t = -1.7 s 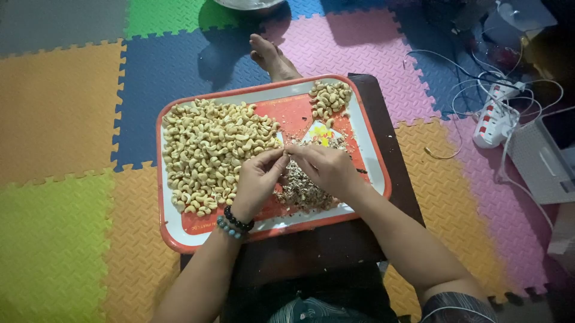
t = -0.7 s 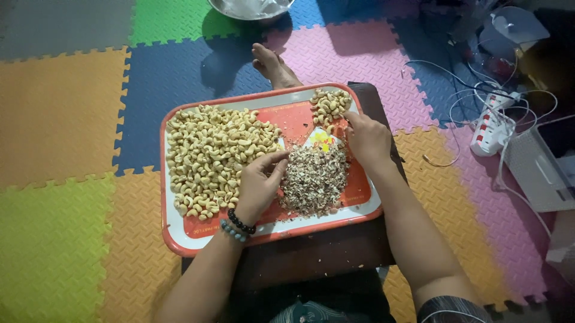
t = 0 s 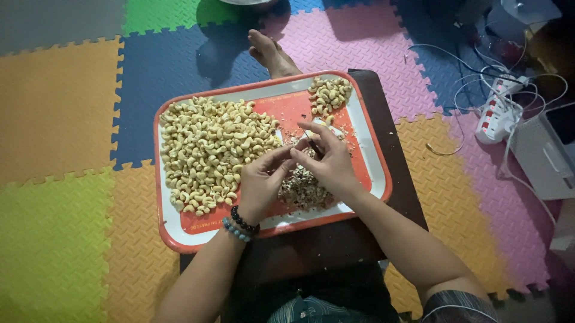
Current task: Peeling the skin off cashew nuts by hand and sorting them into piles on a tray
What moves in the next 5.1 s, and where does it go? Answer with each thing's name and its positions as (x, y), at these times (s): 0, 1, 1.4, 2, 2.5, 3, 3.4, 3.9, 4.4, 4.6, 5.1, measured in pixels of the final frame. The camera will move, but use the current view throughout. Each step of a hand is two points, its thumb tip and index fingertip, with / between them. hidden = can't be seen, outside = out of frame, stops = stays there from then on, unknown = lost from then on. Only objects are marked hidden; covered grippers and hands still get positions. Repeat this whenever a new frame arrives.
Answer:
small dark peeling knife: (315, 149) (359, 173) (358, 173) (359, 176) (315, 160) stops
left hand: (294, 159)/(292, 148) (281, 153)/(282, 145) (282, 155)/(283, 149) (282, 153)/(284, 149) (279, 154)/(283, 149) (282, 155)/(285, 151) (282, 156)/(286, 151) (284, 157)/(287, 152) (282, 154)/(281, 152) (280, 152)/(279, 151) (282, 151)/(280, 145)
right hand: (290, 155)/(299, 123) (294, 155)/(287, 145) (295, 154)/(289, 149) (294, 153)/(287, 143) (296, 154)/(289, 145) stops

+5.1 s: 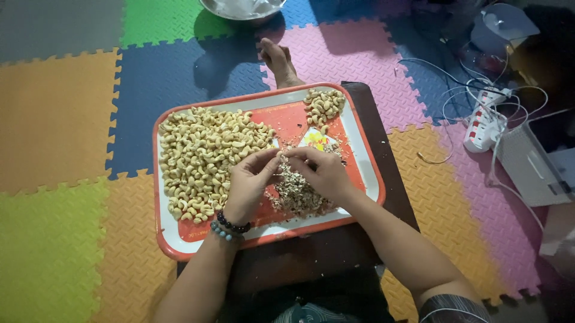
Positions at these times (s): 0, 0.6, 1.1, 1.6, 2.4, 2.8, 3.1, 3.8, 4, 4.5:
small dark peeling knife: (311, 165) (311, 168) (354, 177) (312, 165) (311, 165) (311, 168) (311, 168) (312, 166) (334, 158) (378, 142)
cashew nut: (281, 155) (280, 155) (282, 155) (283, 157) (281, 156) (280, 158) (281, 158) (282, 160) (263, 148) hidden
left hand: (279, 156)/(277, 151) (280, 158)/(279, 151) (279, 162)/(281, 155) (278, 161)/(281, 156) (277, 157)/(279, 154) (278, 158)/(282, 154) (277, 159)/(281, 154) (279, 160)/(284, 155) (265, 152)/(265, 147) (260, 151)/(261, 138)
right hand: (293, 159)/(287, 155) (292, 163)/(284, 149) (292, 159)/(284, 152) (294, 158)/(288, 153) (292, 160)/(285, 151) (290, 163)/(281, 152) (290, 164)/(283, 154) (292, 159)/(284, 155) (316, 140)/(308, 126) (326, 129)/(321, 118)

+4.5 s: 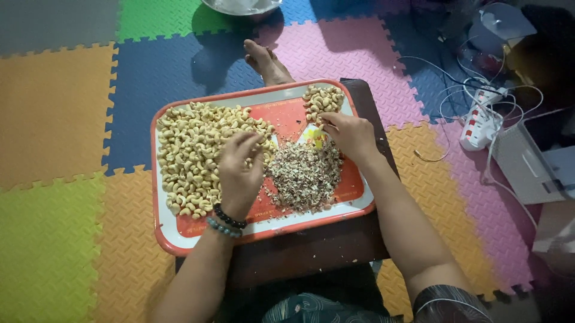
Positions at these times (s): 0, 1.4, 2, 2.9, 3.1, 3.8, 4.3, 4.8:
small dark peeling knife: (380, 139) (313, 164) (314, 161) (314, 162) (313, 161) (312, 157) (312, 155) (312, 165)
cashew nut: (319, 119) (286, 153) (285, 152) (286, 156) (269, 146) hidden hidden hidden
cashew nut: hidden hidden hidden hidden hidden (324, 124) (289, 157) (279, 152)
left hand: (262, 147)/(263, 134) (286, 158)/(283, 148) (286, 157)/(283, 146) (289, 161)/(282, 150) (271, 152)/(265, 141) (273, 158)/(274, 148) (288, 165)/(289, 152) (272, 151)/(274, 149)
right hand: (327, 126)/(323, 115) (293, 159)/(287, 144) (296, 153)/(287, 145) (295, 156)/(286, 149) (316, 132)/(315, 116) (329, 129)/(328, 123) (290, 158)/(293, 155) (294, 156)/(284, 147)

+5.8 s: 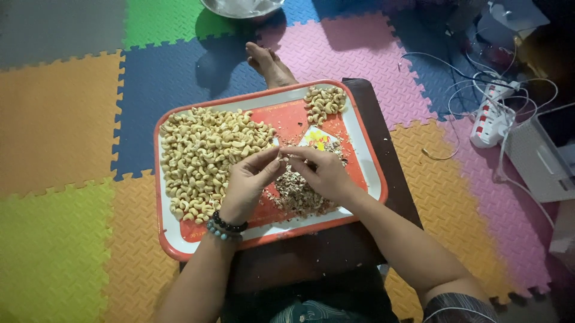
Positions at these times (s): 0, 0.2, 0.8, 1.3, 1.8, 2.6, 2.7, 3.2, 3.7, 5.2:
small dark peeling knife: (311, 165) (309, 166) (356, 178) (355, 178) (312, 167) (310, 164) (311, 164) (312, 159) (312, 165) (312, 156)
right hand: (292, 158)/(282, 148) (291, 162)/(280, 148) (294, 158)/(285, 154) (290, 163)/(285, 156) (294, 160)/(284, 149) (292, 162)/(288, 156) (292, 160)/(287, 155) (294, 155)/(287, 143) (292, 158)/(286, 150) (293, 159)/(295, 152)

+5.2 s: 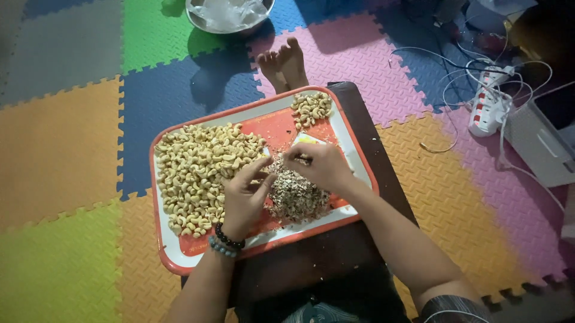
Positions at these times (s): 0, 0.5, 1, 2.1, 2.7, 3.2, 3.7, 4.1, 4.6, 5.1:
small dark peeling knife: (304, 161) (296, 169) (298, 171) (300, 170) (342, 175) (300, 172) (301, 170) (343, 178) (341, 183) (303, 167)
cashew nut: (285, 159) (270, 166) (268, 163) (271, 165) (271, 170) (273, 167) (271, 166) (272, 167) (272, 166) (274, 161)
right hand: (286, 165)/(287, 157) (276, 170)/(273, 161) (281, 167)/(271, 154) (281, 168)/(273, 158) (281, 170)/(270, 167) (281, 173)/(273, 161) (283, 169)/(275, 160) (282, 166)/(271, 163) (278, 168)/(270, 161) (285, 165)/(277, 155)

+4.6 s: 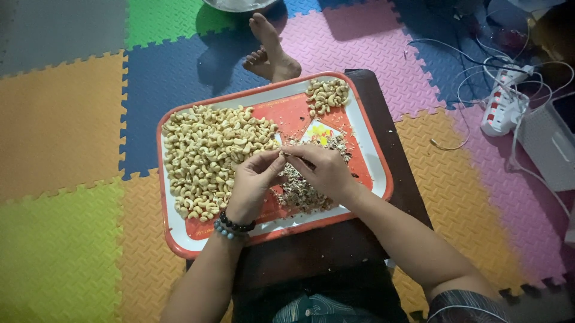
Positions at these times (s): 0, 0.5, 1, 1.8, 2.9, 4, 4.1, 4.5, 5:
small dark peeling knife: (355, 175) (315, 156) (355, 172) (356, 170) (312, 161) (399, 135) (399, 134) (402, 133) hidden
cashew nut: hidden hidden hidden hidden hidden hidden hidden (341, 102) (308, 143)
left hand: (285, 157)/(283, 152) (281, 155)/(281, 147) (280, 154)/(282, 151) (279, 156)/(281, 151) (278, 155)/(282, 151) (260, 149)/(253, 132) (274, 157)/(272, 146) (303, 182)/(305, 174) (294, 171)/(294, 154)
right hand: (289, 156)/(281, 149) (296, 153)/(289, 143) (290, 158)/(283, 142) (290, 155)/(282, 147) (293, 158)/(285, 147) (341, 108)/(334, 98) (342, 108)/(333, 98) (346, 112)/(347, 110) (311, 149)/(311, 142)

